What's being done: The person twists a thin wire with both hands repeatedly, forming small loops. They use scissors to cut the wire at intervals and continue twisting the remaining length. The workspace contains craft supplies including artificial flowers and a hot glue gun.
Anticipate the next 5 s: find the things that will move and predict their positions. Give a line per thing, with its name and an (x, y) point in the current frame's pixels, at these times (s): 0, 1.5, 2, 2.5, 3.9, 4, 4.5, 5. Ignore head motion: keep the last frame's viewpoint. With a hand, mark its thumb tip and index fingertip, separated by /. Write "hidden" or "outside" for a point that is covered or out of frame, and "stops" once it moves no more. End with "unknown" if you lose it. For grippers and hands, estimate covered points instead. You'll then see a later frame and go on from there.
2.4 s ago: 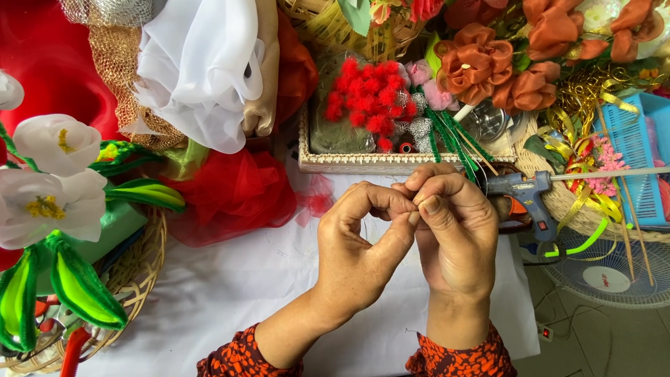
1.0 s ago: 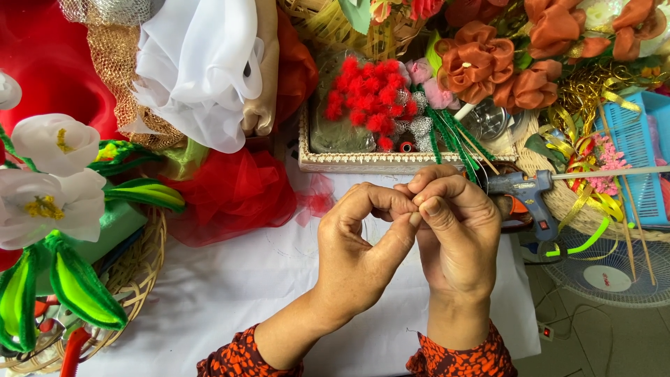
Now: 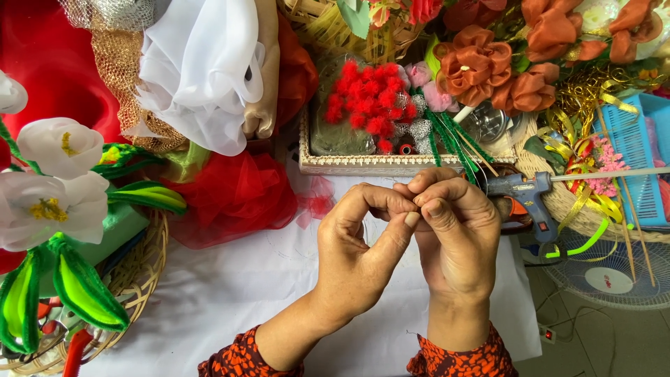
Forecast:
thin reddish wire strand: (417, 208) (416, 253) (417, 214) (424, 221) (405, 206) (405, 208) (409, 200) (425, 202)
left hand: (413, 214)/(409, 215) (388, 190)/(385, 194) (397, 206)/(394, 205) (419, 223)/(422, 208) (407, 210)/(397, 227) (404, 210)/(395, 225) (392, 198)/(393, 206) (423, 221)/(418, 212)

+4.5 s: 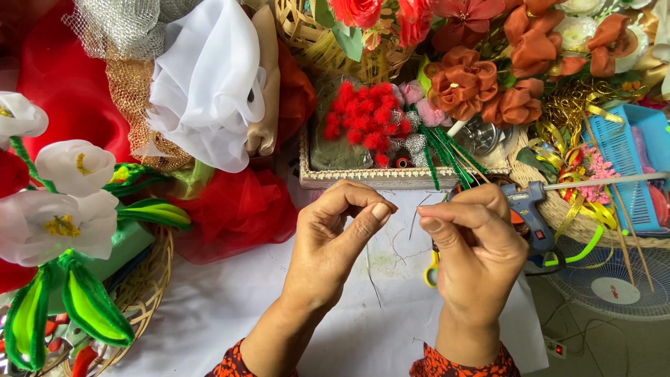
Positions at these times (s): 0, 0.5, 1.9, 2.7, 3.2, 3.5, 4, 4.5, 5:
thin reddish wire strand: (403, 209) (419, 211) (416, 225) (416, 224) (412, 221) stops
left hand: (387, 208)/(388, 216) (417, 229)/(412, 221) (420, 231)/(411, 233) (419, 229)/(407, 234) (417, 229)/(407, 234) stops
right hand: (424, 214)/(427, 209) (436, 212)/(432, 209) (426, 218)/(420, 218) stops

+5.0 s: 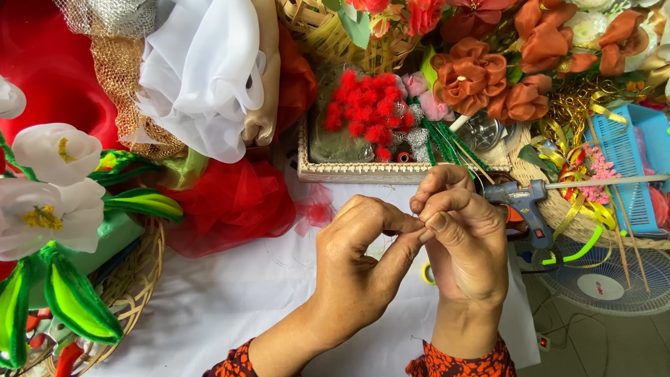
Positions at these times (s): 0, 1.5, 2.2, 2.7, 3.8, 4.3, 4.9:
right hand: (434, 217)/(429, 220) (431, 221)/(427, 221) (434, 223)/(427, 219) (433, 226)/(429, 221) (436, 230)/(428, 223) stops

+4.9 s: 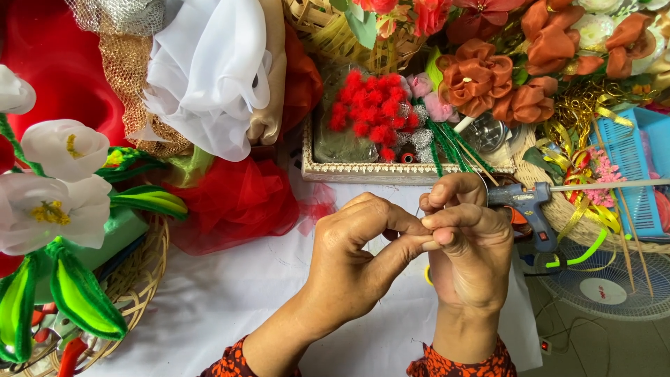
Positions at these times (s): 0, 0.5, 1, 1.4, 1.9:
thin reddish wire strand: (422, 222) (429, 225) (411, 224) (399, 205) (422, 214)
left hand: (435, 238)/(420, 241) (430, 237)/(432, 217) (402, 218)/(401, 224) (370, 190)/(369, 195) (316, 166)/(317, 171)
right hand: (442, 235)/(435, 226) (442, 228)/(436, 222) (422, 228)/(412, 228) (428, 229)/(426, 199) (549, 271)/(547, 272)

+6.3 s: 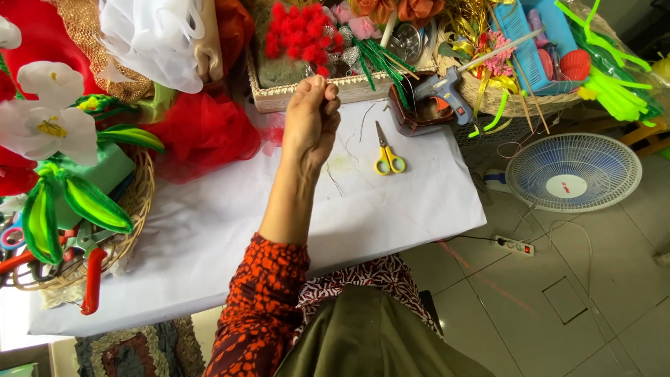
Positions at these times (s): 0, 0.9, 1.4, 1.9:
thin reddish wire strand: (361, 173) (288, 229) (282, 240) (285, 231)
left hand: (318, 78)/(322, 83) (230, 153)/(236, 157) (224, 148)/(230, 152) (236, 149)/(237, 157)
right hand: (644, 213)/(664, 205) (322, 203)/(318, 200) (339, 217)/(335, 215) (345, 195)/(343, 193)

